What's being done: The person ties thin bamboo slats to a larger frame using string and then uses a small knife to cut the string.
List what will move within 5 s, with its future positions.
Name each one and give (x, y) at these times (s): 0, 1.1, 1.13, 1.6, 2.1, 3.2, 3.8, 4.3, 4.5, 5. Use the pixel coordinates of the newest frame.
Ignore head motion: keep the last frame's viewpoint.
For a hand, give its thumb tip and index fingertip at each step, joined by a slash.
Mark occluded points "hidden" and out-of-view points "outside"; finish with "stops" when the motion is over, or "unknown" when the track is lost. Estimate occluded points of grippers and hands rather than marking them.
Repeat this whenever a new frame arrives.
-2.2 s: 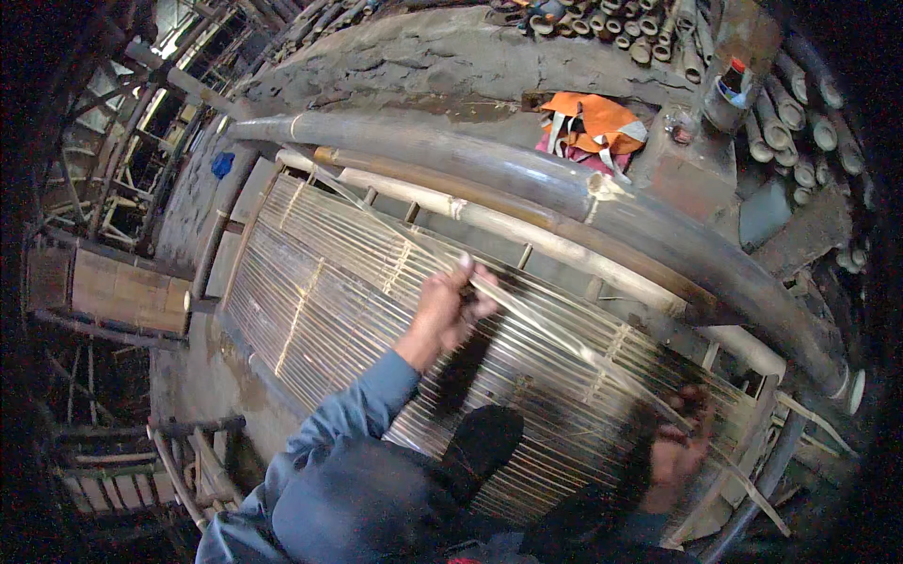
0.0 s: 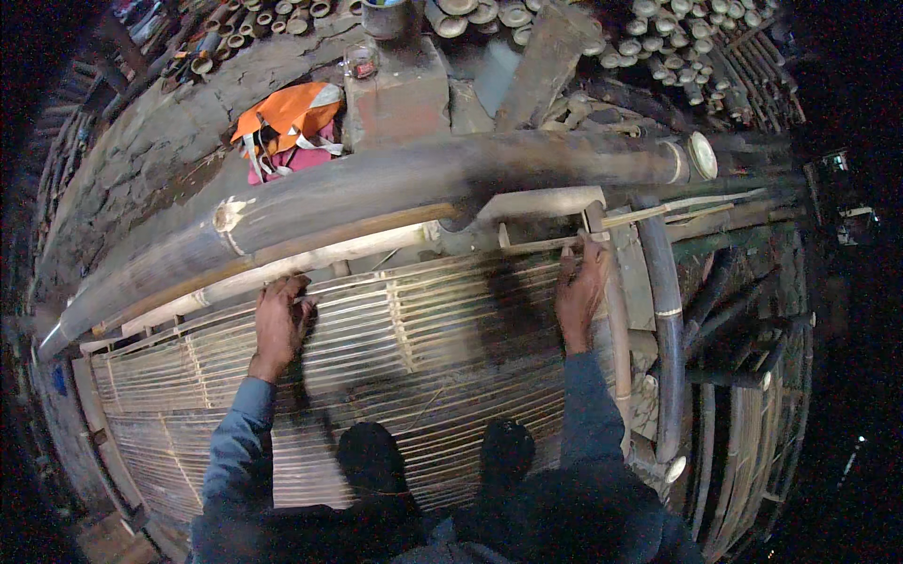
long thin bamboo slat: (346, 278) (342, 284) (340, 287) (334, 285) (336, 272) (317, 291) stops
thin binding string: hidden hidden hidden hidden (520, 262) (496, 326) (530, 251) (502, 244) (501, 240) (500, 235)
small dark knife: hidden hidden hidden hidden hidden (485, 332) (494, 254) (486, 250) (483, 249) (476, 245)
left hand: (306, 300)/(302, 280) (312, 286)/(307, 292) (313, 287)/(308, 295) (323, 283)/(318, 288) (319, 278)/(315, 273) (483, 332)/(495, 337) (497, 258)/(489, 250) (488, 247)/(482, 248) (483, 243)/(477, 251) (489, 240)/(489, 237)
right hand: (554, 252)/(568, 236) (557, 251)/(564, 230) (558, 250)/(564, 229) (554, 256)/(564, 245) (533, 274)/(536, 273) (533, 323)/(524, 299) (553, 243)/(556, 248) (514, 229)/(519, 226) (509, 233)/(517, 225) (519, 231)/(515, 211)

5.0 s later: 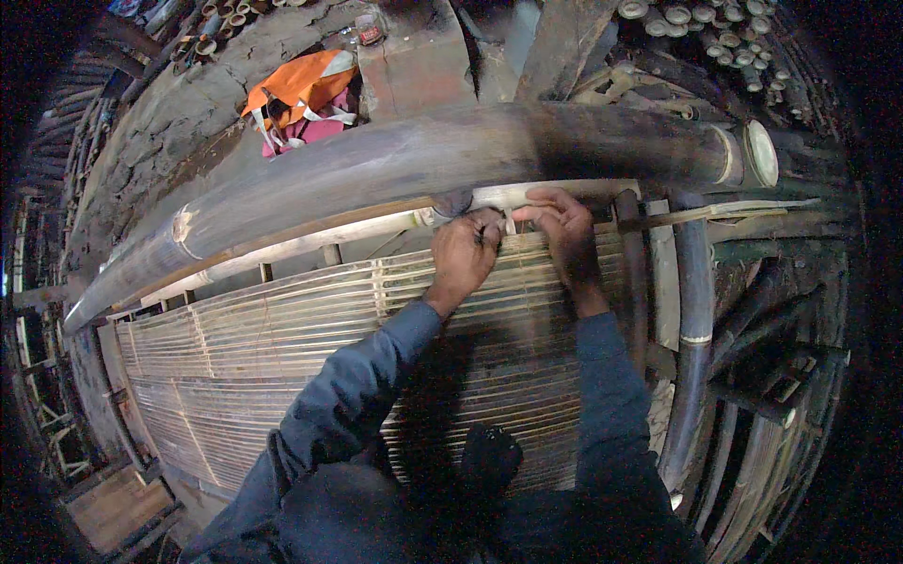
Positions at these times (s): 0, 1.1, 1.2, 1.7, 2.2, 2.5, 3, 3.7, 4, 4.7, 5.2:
thin binding string: (509, 221) (531, 256) (524, 263) (466, 330) (397, 404) (371, 417) (296, 342) (289, 345) (288, 295) (304, 261) (309, 261)
small dark knife: (481, 231) hidden hidden hidden (267, 313) hidden hidden (268, 276) (271, 272) hidden hidden
left hand: (496, 227)/(498, 222) (488, 273)/(494, 250) (477, 309)/(488, 285) (257, 334)/(247, 324) (268, 301)/(272, 299) (277, 357)/(281, 364) (274, 402)/(276, 387) (280, 279)/(270, 277) (280, 276)/(281, 276) (298, 275)/(307, 271) (303, 270)/(309, 268)
right hand: (532, 219)/(530, 195) (557, 267)/(559, 268) (551, 268)/(556, 269) (555, 303)/(558, 295) (409, 419)/(416, 416) (370, 432)/(378, 436) (294, 341)/(302, 338) (276, 368)/(287, 378) (279, 327)/(290, 328) (307, 264)/(311, 260) (302, 252)/(308, 247)

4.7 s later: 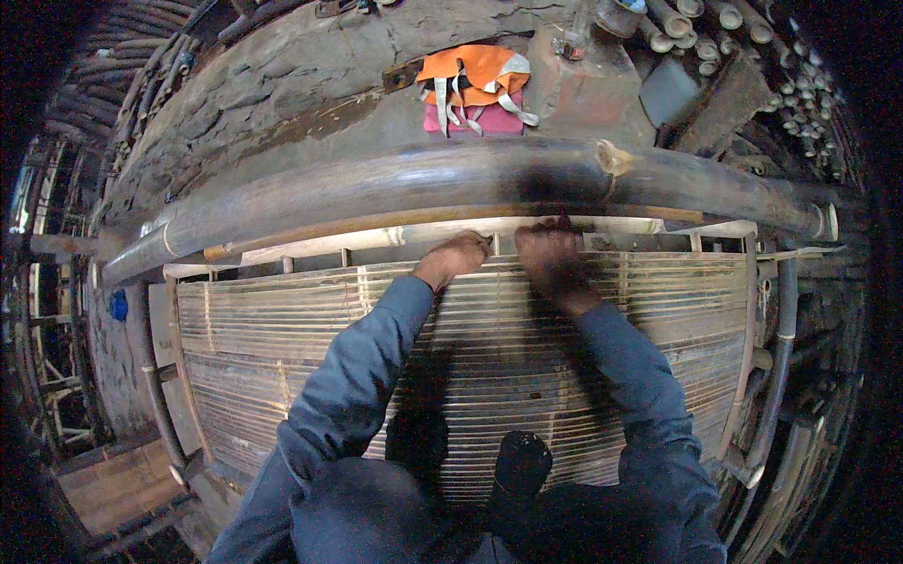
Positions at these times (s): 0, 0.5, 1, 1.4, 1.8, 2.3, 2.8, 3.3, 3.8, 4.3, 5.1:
thin binding string: (502, 244) (498, 246) (494, 239) (487, 246) (510, 258) (514, 325) (469, 314) (423, 303) (379, 293) (376, 324) (400, 277)
left hand: (480, 258)/(482, 257) (477, 255)/(477, 255) (474, 235)/(481, 235) (477, 238)/(484, 235) (478, 241)/(484, 230) (455, 296)/(456, 276) (270, 316)/(277, 314) (351, 318)/(340, 309) (389, 337)/(390, 327) (372, 296)/(377, 283) (353, 260)/(352, 248)
right hand: (525, 246)/(529, 243) (511, 234)/(518, 230) (514, 234)/(511, 229) (492, 251)/(496, 222) (552, 281)/(546, 265) (517, 330)/(515, 322) (535, 359)/(517, 342) (476, 419)/(479, 406) (371, 288)/(383, 297) (408, 311)/(401, 319) (403, 287)/(409, 279)

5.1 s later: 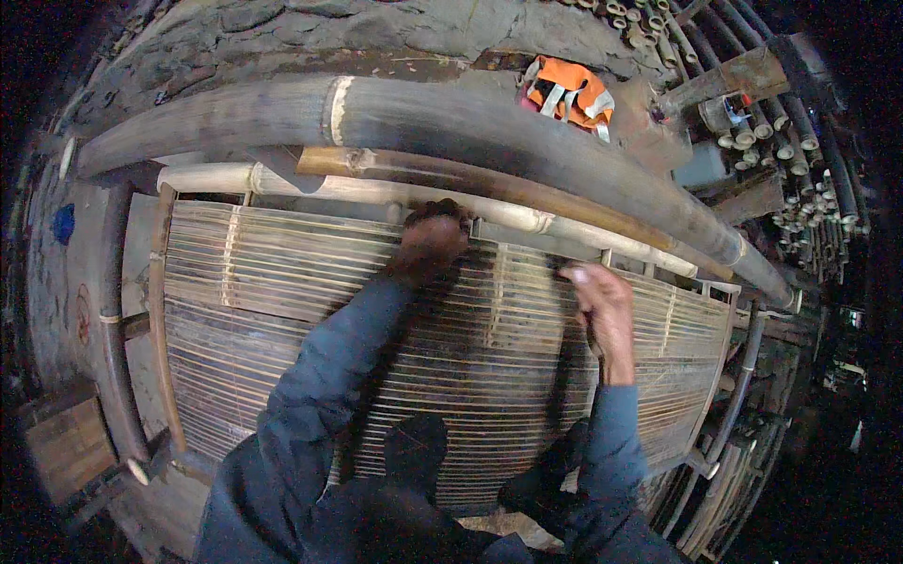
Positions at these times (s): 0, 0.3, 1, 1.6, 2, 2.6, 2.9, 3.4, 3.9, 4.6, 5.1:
thin binding string: (543, 265) (499, 233) (488, 228) (483, 251) (479, 249) (663, 350) (685, 396) hidden hidden hidden hidden
left hand: (465, 230)/(459, 215) (465, 229)/(461, 221) (465, 215)/(455, 210) (468, 220)/(465, 218) (485, 241)/(483, 233) (473, 234)/(472, 230) (476, 228)/(472, 223) (478, 232)/(475, 220) (522, 331)/(503, 332) (468, 408)/(492, 386) (252, 302)/(238, 287)
right hand: (575, 279)/(569, 271) (526, 250)/(522, 224) (500, 226)/(503, 218) (509, 249)/(499, 260) (482, 246)/(476, 234) (732, 382)/(719, 391) (753, 402)/(752, 407) (698, 508)/(705, 499) (546, 461)/(548, 446) (515, 277)/(526, 274) (497, 266)/(502, 265)

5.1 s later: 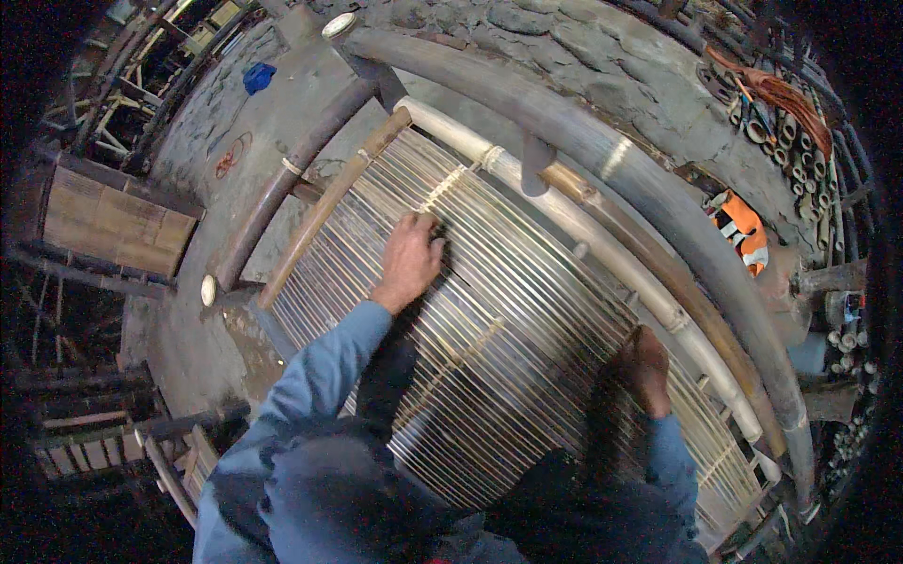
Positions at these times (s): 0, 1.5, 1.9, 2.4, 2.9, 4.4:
thin binding string: hidden (517, 372) (625, 524) (542, 551) (516, 341) (509, 318)
left hand: (438, 241)/(435, 223) (400, 243)/(397, 244) (407, 187)/(417, 175) (527, 525)/(555, 518) (475, 379)/(478, 371) (450, 174)/(452, 176)
right hand: (629, 340)/(632, 342) (607, 476)/(600, 472) (608, 554)/(604, 555) outside outside (547, 390)/(555, 362)

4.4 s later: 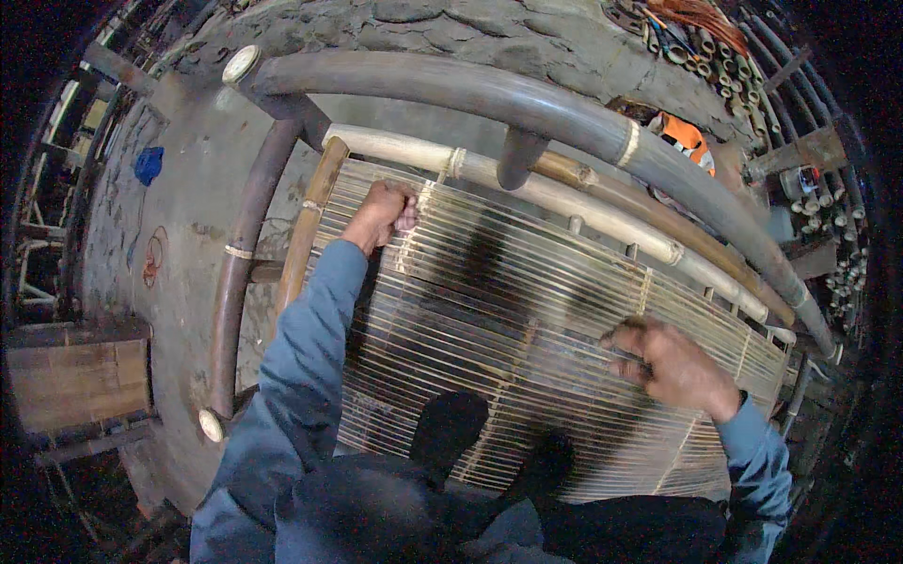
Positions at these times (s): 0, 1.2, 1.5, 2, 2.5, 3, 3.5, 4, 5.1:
thin binding string: (543, 321) (443, 250) (433, 251) (419, 218) (443, 192) (457, 195) (468, 202) (462, 199) (447, 188)
small dark knife: hidden (430, 245) (417, 227) (397, 198) (380, 173) (411, 185) (413, 185) (418, 201) hidden
left hand: (407, 195)/(410, 198) (444, 260)/(438, 266) (426, 236)/(432, 235) (403, 216)/(409, 221) (394, 173)/(397, 167) (420, 188)/(423, 183) (421, 190)/(424, 181) (423, 201)/(432, 184) (404, 153)/(404, 153)
right hand: (616, 373)/(609, 346) (457, 227)/(445, 234) (436, 258)/(439, 260) (432, 224)/(432, 218) (501, 193)/(500, 203) (496, 198)/(501, 203) (526, 203)/(531, 207) (502, 195)/(499, 200) (494, 207)/(503, 216)

